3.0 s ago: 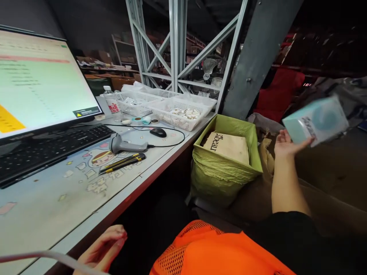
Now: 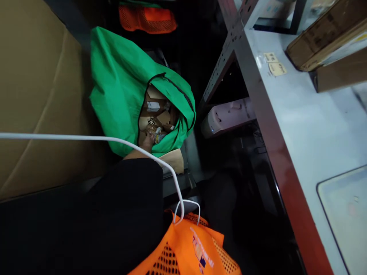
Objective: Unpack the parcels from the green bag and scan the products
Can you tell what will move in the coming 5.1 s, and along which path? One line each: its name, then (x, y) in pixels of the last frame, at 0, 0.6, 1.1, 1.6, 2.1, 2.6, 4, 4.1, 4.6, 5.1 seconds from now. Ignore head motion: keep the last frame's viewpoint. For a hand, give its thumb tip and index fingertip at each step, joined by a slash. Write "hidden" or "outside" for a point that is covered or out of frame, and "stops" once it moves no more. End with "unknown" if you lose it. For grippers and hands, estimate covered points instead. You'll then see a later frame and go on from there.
brown cardboard parcel with white lettering: hidden (247, 110) outside outside hidden outside hidden outside outside outside
left hand: (158, 137)/(159, 141) (205, 102)/(211, 76) outside outside unknown

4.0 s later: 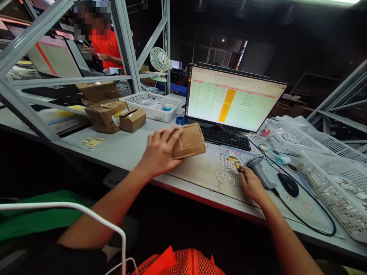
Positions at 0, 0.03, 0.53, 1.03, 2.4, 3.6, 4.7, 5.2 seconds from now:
brown cardboard parcel with white lettering: (185, 142) (186, 146) (192, 159) (192, 160) (186, 156) (184, 157) (197, 165) (197, 168)
yellow and black utility knife: (240, 169) (241, 169) (232, 174) (224, 166) (236, 167) (178, 153) (238, 183) (238, 183)
left hand: (181, 156)/(184, 132) (182, 158)/(188, 135) (193, 172)/(206, 152) (194, 172)/(207, 152) (176, 173)/(162, 143) (176, 171)/(164, 143) (179, 174)/(183, 150) (196, 174)/(190, 153)
right hand: (241, 174)/(238, 167) (240, 172)/(236, 165) (226, 167)/(222, 156) (223, 171)/(223, 157) (221, 153)/(216, 144) (188, 151)/(181, 149) (227, 151)/(225, 145) (194, 153)/(191, 145)

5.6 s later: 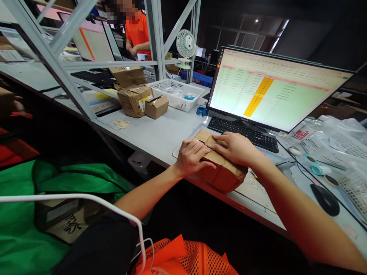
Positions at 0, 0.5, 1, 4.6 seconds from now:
pink and pale blue Sbeauty product box: hidden (221, 149) (235, 153) (227, 157)
left hand: (216, 164)/(210, 152) (219, 168)/(211, 153) (226, 158)/(223, 157) (209, 160)/(220, 159)
right hand: (214, 145)/(212, 137) (226, 125)/(230, 130) (228, 130)/(236, 144) (294, 170)/(306, 181)

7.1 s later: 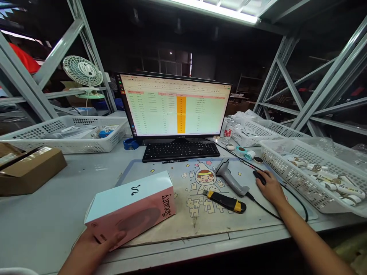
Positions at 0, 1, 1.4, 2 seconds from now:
pink and pale blue Sbeauty product box: (132, 209) (131, 209) (134, 209) (145, 205)
left hand: (121, 224)/(113, 223) (120, 226)/(112, 221) (125, 223)/(117, 218) (125, 230)/(118, 210)

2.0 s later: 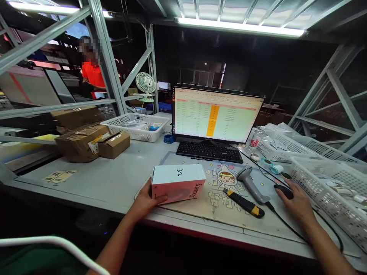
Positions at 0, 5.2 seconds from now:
left hand: (166, 194)/(160, 181) (159, 174)/(159, 172)
right hand: (276, 189)/(280, 180) (255, 188)/(261, 184)

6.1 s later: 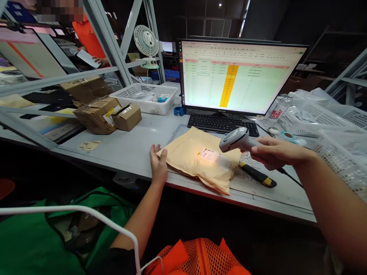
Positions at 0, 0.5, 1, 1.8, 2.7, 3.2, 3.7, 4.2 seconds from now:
tan Sbeauty padded envelope: (201, 158) (199, 153) (199, 153) (201, 158) (216, 120) (208, 134) (205, 149) (189, 146)
grey barcode scanner: (243, 141) (260, 154) (272, 163) stops
yellow and black utility knife: (257, 175) (257, 175) (257, 175) (257, 175) (361, 94) (294, 101) (242, 120) (250, 165)

